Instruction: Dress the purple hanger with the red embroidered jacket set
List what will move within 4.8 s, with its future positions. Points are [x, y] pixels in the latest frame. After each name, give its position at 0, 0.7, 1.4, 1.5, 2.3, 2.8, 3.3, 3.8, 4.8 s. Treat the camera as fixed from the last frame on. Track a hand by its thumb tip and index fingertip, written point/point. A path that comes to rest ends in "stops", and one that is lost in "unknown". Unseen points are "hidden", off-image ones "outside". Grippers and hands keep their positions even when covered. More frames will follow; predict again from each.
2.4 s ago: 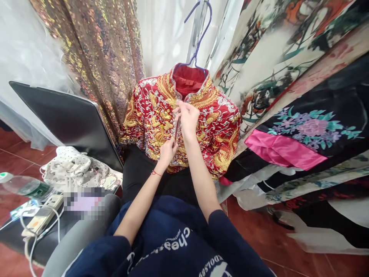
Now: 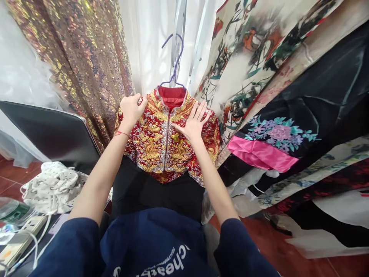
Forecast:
red and gold embroidered jacket: [168, 137] [169, 133] [170, 137] [171, 136] [169, 137] [170, 137] [171, 131] stops
left hand: [146, 96]/[140, 105] [147, 97]/[144, 105] [147, 98]/[143, 108] [147, 99]/[143, 108] [146, 101]/[144, 109] [145, 103]/[143, 110] [166, 138]/[160, 140] [164, 155]/[161, 161] [157, 160]/[157, 167]
right hand: [173, 121]/[195, 103] [165, 133]/[184, 113] [168, 119]/[168, 123] [167, 118]/[166, 121] [171, 115]/[168, 122] [169, 136]/[168, 141] [166, 151]/[167, 156] [163, 157]/[167, 162] [161, 165]/[163, 165]

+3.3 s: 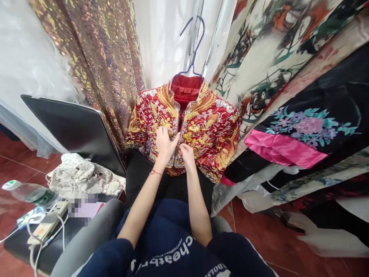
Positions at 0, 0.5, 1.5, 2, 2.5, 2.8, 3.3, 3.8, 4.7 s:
red and gold embroidered jacket: [183, 125] [184, 124] [182, 123] [183, 127] [183, 128] [184, 129] [195, 137] [199, 140] [205, 167]
red embroidered skirt: [178, 171] [178, 171] [178, 171] [178, 171] [178, 171] [178, 171] [178, 171] [178, 171] [166, 120]
left hand: [179, 132]/[172, 133] [175, 149]/[172, 154] [168, 154]/[168, 160] [161, 153]/[160, 161] [165, 131]/[160, 127] [149, 115]/[141, 105] [129, 79]/[128, 77] [173, 88]/[179, 81] [203, 109]/[204, 100]
right hand: [178, 145]/[179, 150] [174, 151]/[178, 155] [171, 158]/[172, 158] [166, 158]/[166, 159] [208, 92]/[208, 94] [202, 96]/[202, 104] [202, 97]/[203, 106] [202, 102]/[204, 109] [241, 151]/[234, 161]

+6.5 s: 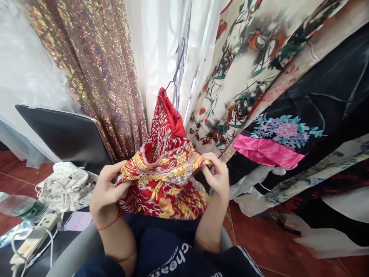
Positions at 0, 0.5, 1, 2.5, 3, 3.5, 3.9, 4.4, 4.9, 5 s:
red and gold embroidered jacket: [164, 181] [149, 171] [155, 161] [126, 111] [48, 124] [68, 132] stops
red embroidered skirt: [166, 123] [166, 123] [166, 123] [166, 123] [166, 123] [166, 123] [163, 140] [170, 137] stops
left hand: [132, 177]/[137, 173] [126, 118]/[124, 124] [168, 78]/[173, 80] unknown
right hand: [201, 163]/[199, 161] [183, 206]/[176, 208] [164, 125]/[165, 126] [138, 102]/[139, 93] [69, 127]/[80, 130] [116, 162]/[112, 160] [163, 133]/[165, 133] [161, 135]/[165, 134] [154, 125]/[154, 132] [155, 124]/[155, 134]

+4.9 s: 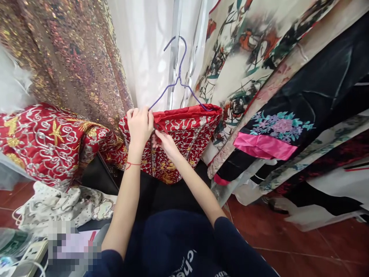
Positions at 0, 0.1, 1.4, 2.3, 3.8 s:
left hand: [152, 112]/[153, 114] [152, 112]/[153, 114] [153, 121]/[152, 111] stops
right hand: [154, 130]/[153, 137] [156, 129]/[155, 139] [152, 129]/[154, 133] [173, 125]/[169, 130] [152, 125]/[153, 127]

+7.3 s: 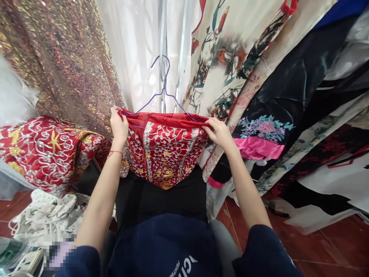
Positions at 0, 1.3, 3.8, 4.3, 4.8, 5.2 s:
red embroidered skirt: [164, 148] [174, 165] [9, 156] [33, 169] [38, 168] outside
left hand: [121, 116]/[121, 110] [169, 160]/[163, 156] unknown
right hand: [203, 127]/[202, 126] [196, 148]/[198, 146] [63, 126]/[41, 108] [54, 166]/[35, 130] [52, 165]/[39, 131] [50, 160]/[40, 129]

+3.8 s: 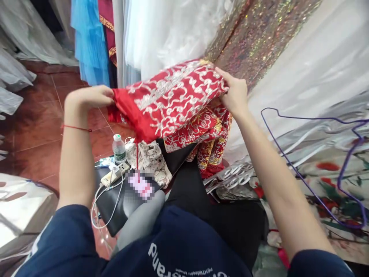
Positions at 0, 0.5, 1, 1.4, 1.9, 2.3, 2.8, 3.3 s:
red embroidered skirt: [167, 99] [172, 116] [173, 117] [160, 116] [163, 95] [229, 78] [253, 161] [266, 178]
right hand: [211, 95]/[209, 72] [188, 124]/[196, 89] [187, 122]/[197, 91] [188, 118]/[199, 90] [213, 94]/[208, 106] [265, 114]/[259, 115] [264, 174]/[292, 155] [315, 198]/[302, 192]

